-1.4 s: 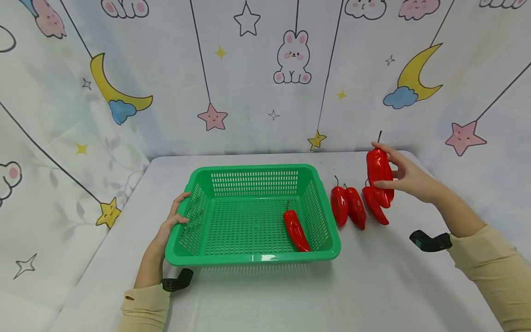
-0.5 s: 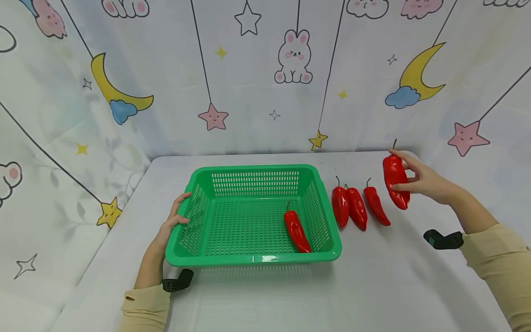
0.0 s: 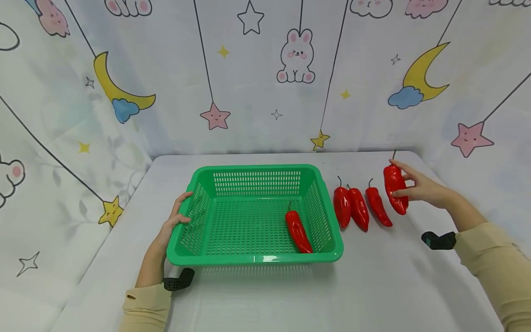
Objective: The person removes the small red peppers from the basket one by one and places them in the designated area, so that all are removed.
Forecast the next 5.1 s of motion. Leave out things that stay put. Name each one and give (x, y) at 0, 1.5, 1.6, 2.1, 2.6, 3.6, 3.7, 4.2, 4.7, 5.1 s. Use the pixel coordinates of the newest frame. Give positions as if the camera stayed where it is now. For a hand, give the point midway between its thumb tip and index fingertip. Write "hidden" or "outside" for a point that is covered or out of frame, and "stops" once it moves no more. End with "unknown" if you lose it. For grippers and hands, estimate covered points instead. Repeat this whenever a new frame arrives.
red pepper: (396, 188) (383, 203) (383, 203) (386, 203) stops
right hand: (395, 178) (381, 197) (381, 197) (384, 197) (383, 197) (391, 178) (389, 175) (372, 169) (358, 170) (344, 173)

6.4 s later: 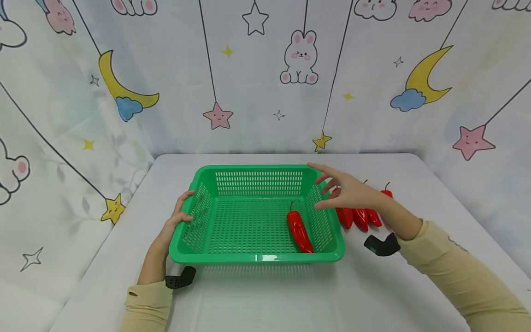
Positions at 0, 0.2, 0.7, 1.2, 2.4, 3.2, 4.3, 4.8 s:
red pepper: (299, 231) (299, 231) (299, 231) (299, 231) (299, 231) (296, 231) (293, 224) (297, 216)
right hand: (315, 185) (310, 187) (300, 196) (292, 208) (284, 225) (287, 232) (282, 219) (285, 210)

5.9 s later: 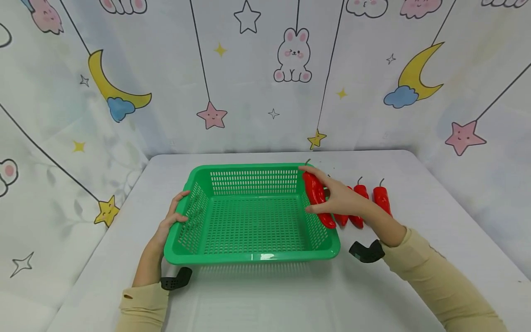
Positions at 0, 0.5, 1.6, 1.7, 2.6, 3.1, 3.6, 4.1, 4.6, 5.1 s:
red pepper: (317, 198) (328, 196) (350, 192) (354, 190) (376, 190) (389, 189) (404, 188) (406, 189) (403, 193) (400, 200)
right hand: (305, 190) (318, 186) (344, 181) (347, 180) (370, 181) (385, 179) (398, 178) (401, 179) (399, 184) (395, 190)

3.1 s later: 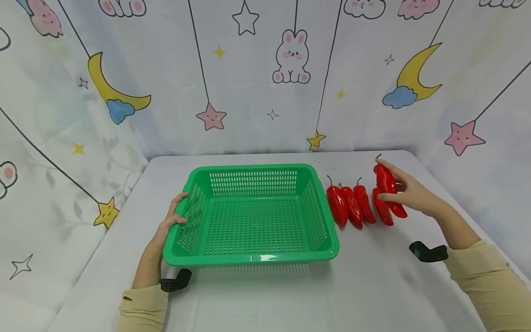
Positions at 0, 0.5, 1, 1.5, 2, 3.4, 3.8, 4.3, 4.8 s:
red pepper: (388, 189) (403, 189) (405, 189) (402, 193) (399, 200) (391, 204) stops
right hand: (384, 180) (397, 179) (400, 179) (398, 184) (394, 190) (385, 194) stops

